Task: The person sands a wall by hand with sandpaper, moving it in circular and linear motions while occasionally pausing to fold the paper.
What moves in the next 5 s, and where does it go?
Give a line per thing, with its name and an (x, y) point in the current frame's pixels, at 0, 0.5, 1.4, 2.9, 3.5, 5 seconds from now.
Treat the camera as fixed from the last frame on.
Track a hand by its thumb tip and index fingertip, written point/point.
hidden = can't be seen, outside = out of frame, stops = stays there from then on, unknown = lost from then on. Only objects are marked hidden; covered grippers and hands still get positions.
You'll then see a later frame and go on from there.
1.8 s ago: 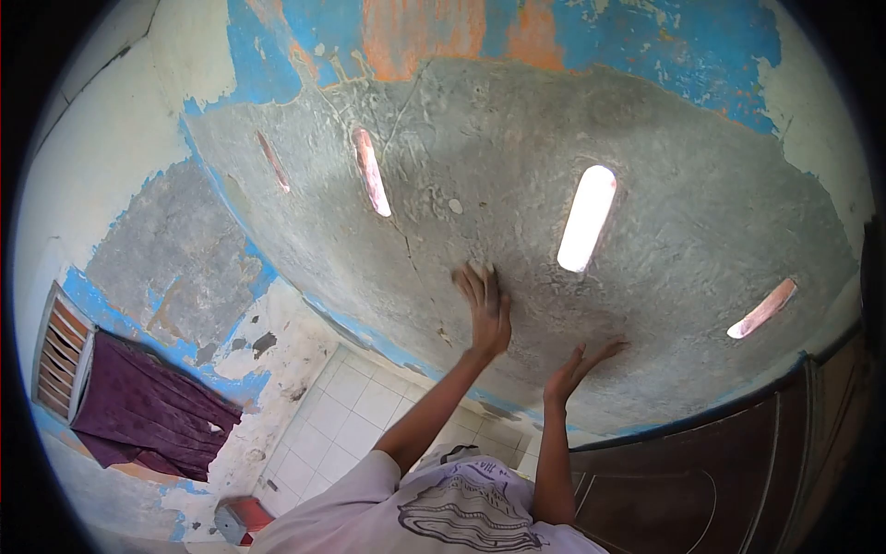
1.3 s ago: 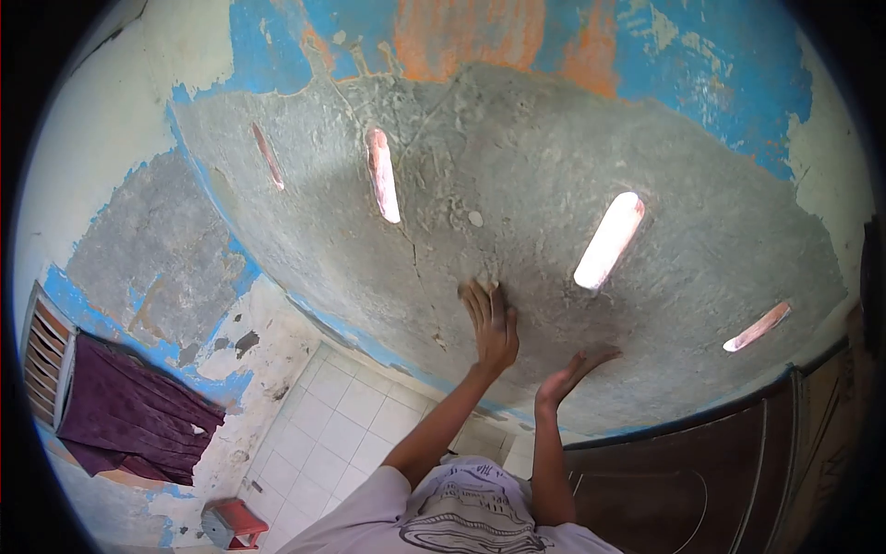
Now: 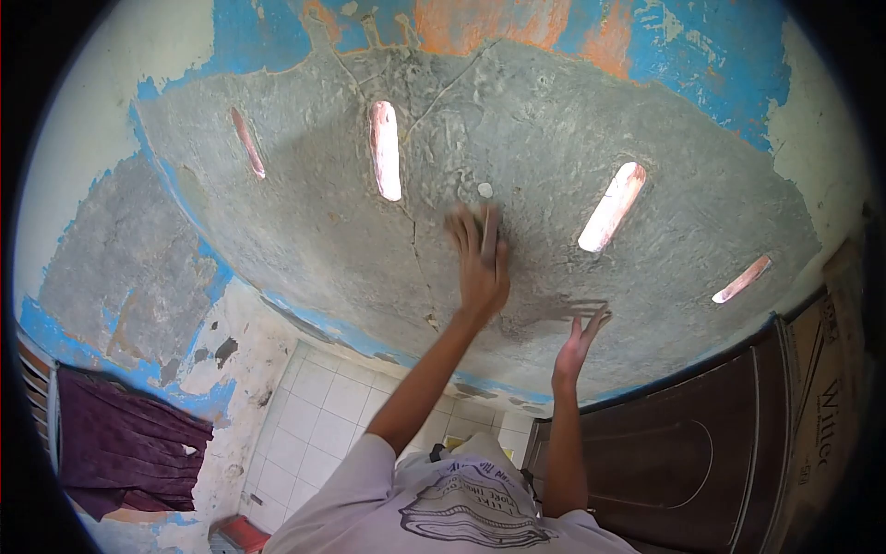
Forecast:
folded sandpaper sheet: (482, 231) (488, 251) (501, 154) (477, 271) (470, 221) (405, 267)
left hand: (503, 242)/(493, 206) (508, 258)/(494, 223) (537, 178)/(514, 130) (503, 274)/(473, 271) (500, 226)/(452, 218) (428, 263)/(401, 247)
right hand: (580, 316)/(606, 307) (581, 311)/(613, 298) (577, 319)/(610, 302) (604, 318)/(644, 305) (602, 318)/(640, 307) (531, 291)/(574, 277)

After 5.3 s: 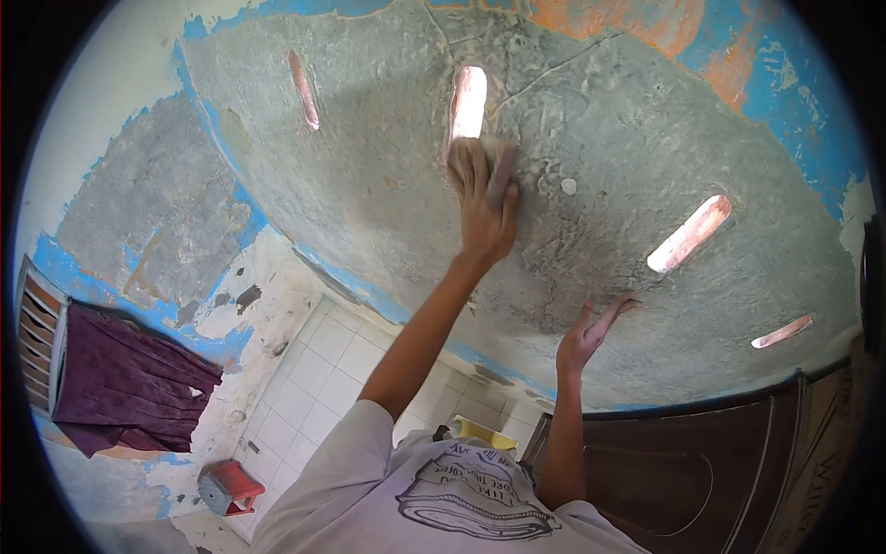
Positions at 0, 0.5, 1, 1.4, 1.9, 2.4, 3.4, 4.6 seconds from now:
folded sandpaper sheet: (490, 169) (548, 158) (557, 169) (547, 266) (573, 290) (591, 289) (712, 245) (708, 243)
left hand: (514, 187)/(498, 144) (572, 193)/(570, 152) (582, 202)/(576, 159) (568, 280)/(563, 250) (589, 301)/(581, 272) (603, 293)/(588, 265) (725, 256)/(721, 216) (719, 261)/(717, 216)
right hand: (591, 300)/(630, 292) (584, 301)/(622, 291) (582, 308)/(623, 293) (613, 323)/(657, 313) (664, 333)/(699, 322) (663, 340)/(693, 322) (673, 356)/(700, 330) (690, 367)/(707, 345)

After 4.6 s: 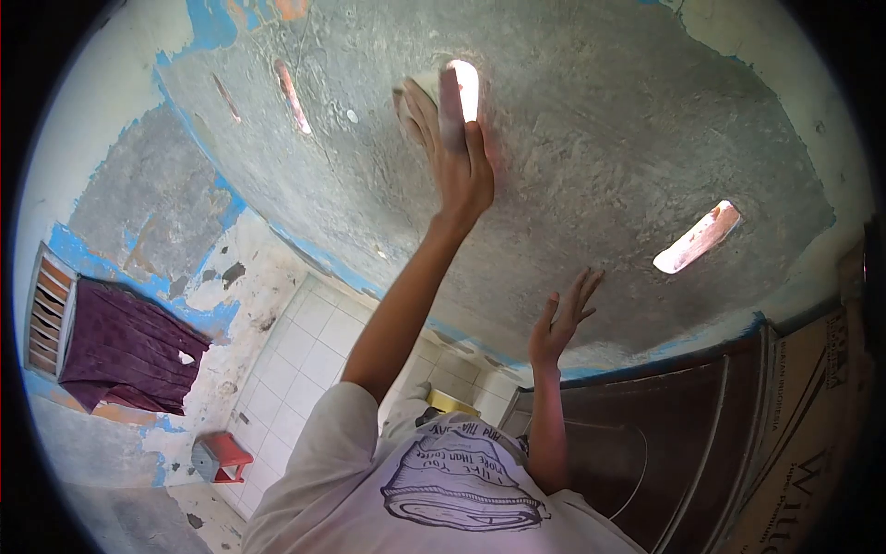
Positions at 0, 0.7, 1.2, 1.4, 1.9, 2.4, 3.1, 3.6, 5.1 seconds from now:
folded sandpaper sheet: (440, 111) (483, 134) (444, 154) (466, 263) (460, 312) (520, 325) (637, 334) (633, 321) (620, 328)
left hand: (478, 129)/(446, 81) (510, 154)/(500, 106) (466, 170)/(450, 123) (465, 263)/(465, 236) (450, 304)/(462, 303) (456, 298)/(463, 295) (530, 262)/(537, 219) (532, 253)/(532, 213) unknown
right hand: (558, 293)/(589, 270) (562, 292)/(590, 271) (543, 292)/(574, 272) (518, 294)/(527, 271) (451, 303)/(465, 293) (508, 333)/(527, 318) (614, 337)/(653, 324) (606, 331)/(647, 314) (601, 328)/(639, 315)

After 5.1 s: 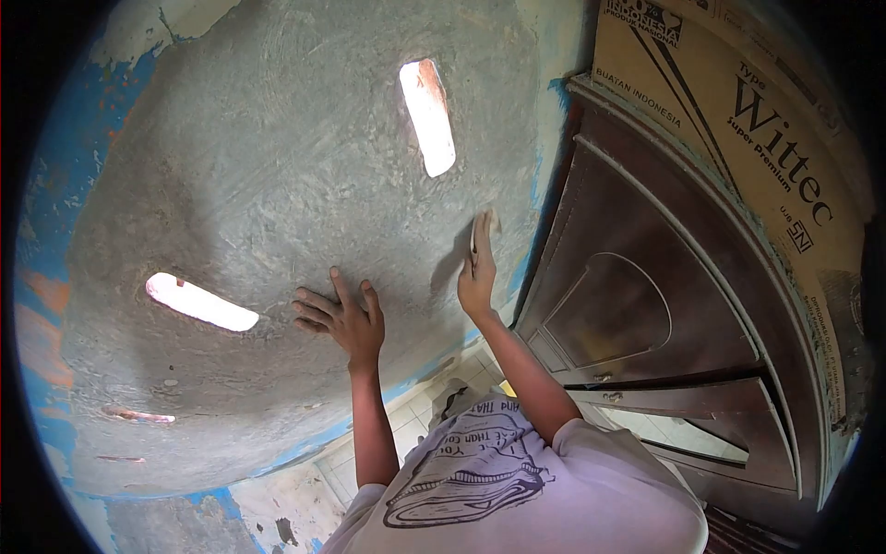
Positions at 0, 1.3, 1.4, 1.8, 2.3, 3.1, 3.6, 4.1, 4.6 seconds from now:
folded sandpaper sheet: (483, 235) (478, 255) (475, 245) (470, 232) (473, 219) (409, 251) (397, 261) (408, 259) (429, 243)
right hand: (473, 254)/(480, 210) (470, 276)/(479, 233) (466, 269)/(473, 224) (464, 269)/(465, 219) (460, 252)/(459, 205) (422, 282)/(392, 241) (412, 284)/(388, 244) (413, 285)/(390, 247) (417, 270)/(422, 225)

